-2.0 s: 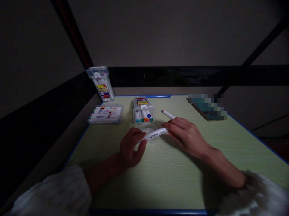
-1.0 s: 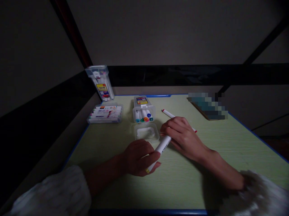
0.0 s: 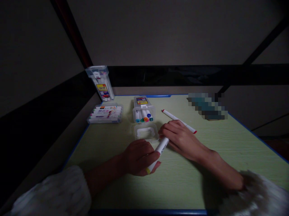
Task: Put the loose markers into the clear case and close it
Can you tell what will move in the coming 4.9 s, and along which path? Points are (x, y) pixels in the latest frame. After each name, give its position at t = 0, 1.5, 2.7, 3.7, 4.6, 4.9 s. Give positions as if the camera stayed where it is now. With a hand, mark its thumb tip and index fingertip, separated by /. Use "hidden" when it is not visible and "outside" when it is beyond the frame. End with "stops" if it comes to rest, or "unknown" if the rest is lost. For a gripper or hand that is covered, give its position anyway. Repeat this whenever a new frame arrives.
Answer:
left hand: (158, 162)/(160, 158) (160, 161)/(162, 156) (157, 157)/(162, 153) (160, 161)/(166, 158) (163, 160)/(164, 162) (163, 160)/(165, 163)

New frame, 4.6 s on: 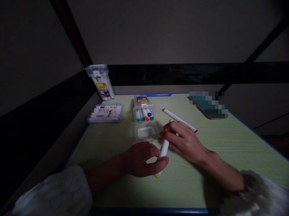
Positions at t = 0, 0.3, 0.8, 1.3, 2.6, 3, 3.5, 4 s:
white marker with yellow ends: (164, 149) (163, 147) (159, 145) (154, 137) (145, 124) (144, 121) (141, 118) (141, 117)
left hand: (165, 159)/(165, 161) (164, 160)/(166, 162) (164, 164)/(169, 162) (159, 155)/(164, 155) (148, 136)/(155, 136) (148, 135)/(152, 132) (143, 128)/(145, 125) (143, 127)/(145, 123)
right hand: (162, 136)/(162, 139) (163, 136)/(160, 136) (162, 139)/(152, 133) (160, 141)/(149, 131) (157, 143)/(147, 130) (156, 144)/(148, 129) (156, 145)/(147, 132) (155, 147)/(148, 141)

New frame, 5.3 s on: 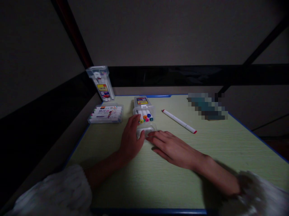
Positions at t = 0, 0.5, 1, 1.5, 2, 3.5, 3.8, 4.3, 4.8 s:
left hand: (141, 131)/(142, 116) (143, 132)/(142, 114) (143, 132)/(143, 116) (143, 133)/(142, 115) (143, 133)/(145, 117) (144, 133)/(148, 128) (144, 133)/(148, 128) (143, 133)/(148, 127) (143, 133)/(146, 119)

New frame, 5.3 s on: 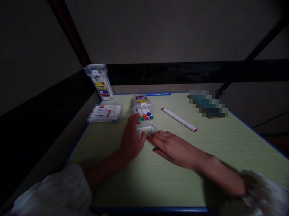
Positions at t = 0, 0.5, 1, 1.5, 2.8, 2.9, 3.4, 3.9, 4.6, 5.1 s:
left hand: (142, 132)/(142, 116) (141, 132)/(144, 118) (145, 137)/(149, 131) (145, 137)/(149, 132) (145, 137)/(150, 135) (145, 137)/(150, 135) (145, 138)/(151, 136) (146, 138)/(151, 136) stops
right hand: (155, 150)/(146, 140) (154, 150)/(145, 140) (158, 139)/(157, 139) (180, 117)/(180, 115) (176, 120)/(179, 118) (175, 119)/(179, 118) (175, 121)/(178, 120) (173, 122)/(177, 120) (172, 123)/(176, 122) (172, 121)/(175, 123)

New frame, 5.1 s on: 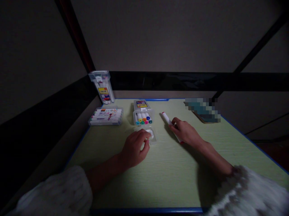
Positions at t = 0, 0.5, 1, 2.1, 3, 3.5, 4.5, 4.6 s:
white marker with red ends: (172, 127) (173, 122) (173, 120) (170, 122) (163, 133) (158, 138) (153, 137) (151, 136)
left hand: (147, 140)/(151, 140) (147, 140)/(151, 141) (146, 140)/(151, 141) (146, 141)/(150, 141) (142, 132)/(140, 122) (147, 141)/(148, 131) (148, 137)/(149, 136) (147, 137)/(149, 136)
right hand: (170, 125)/(172, 127) (170, 120)/(171, 122) (171, 115)/(172, 120) (168, 119)/(165, 122) (163, 131)/(160, 136) (162, 139)/(157, 142) (159, 132)/(162, 139) (160, 130)/(163, 136)

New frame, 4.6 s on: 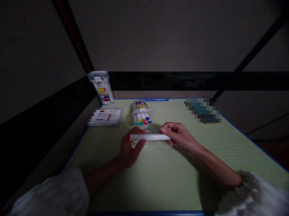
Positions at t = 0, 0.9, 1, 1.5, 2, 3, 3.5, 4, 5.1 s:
white marker with red ends: (150, 137) (156, 148) (156, 149) (155, 150) (151, 140) (149, 133) (152, 130) (152, 129) (154, 123)
left hand: (145, 139)/(148, 137) (155, 157)/(160, 149) (156, 159)/(160, 151) (154, 154)/(157, 154) (151, 144)/(154, 143) (146, 138)/(153, 135) (148, 139)/(156, 130) (148, 141)/(156, 128) (148, 143)/(157, 129)
right hand: (159, 131)/(162, 138) (160, 127)/(163, 122) (159, 128)/(161, 122) (158, 134)/(152, 120) (157, 139)/(149, 122) (155, 148)/(149, 124) (155, 145)/(150, 121) (156, 153)/(149, 121) (157, 132)/(153, 121)

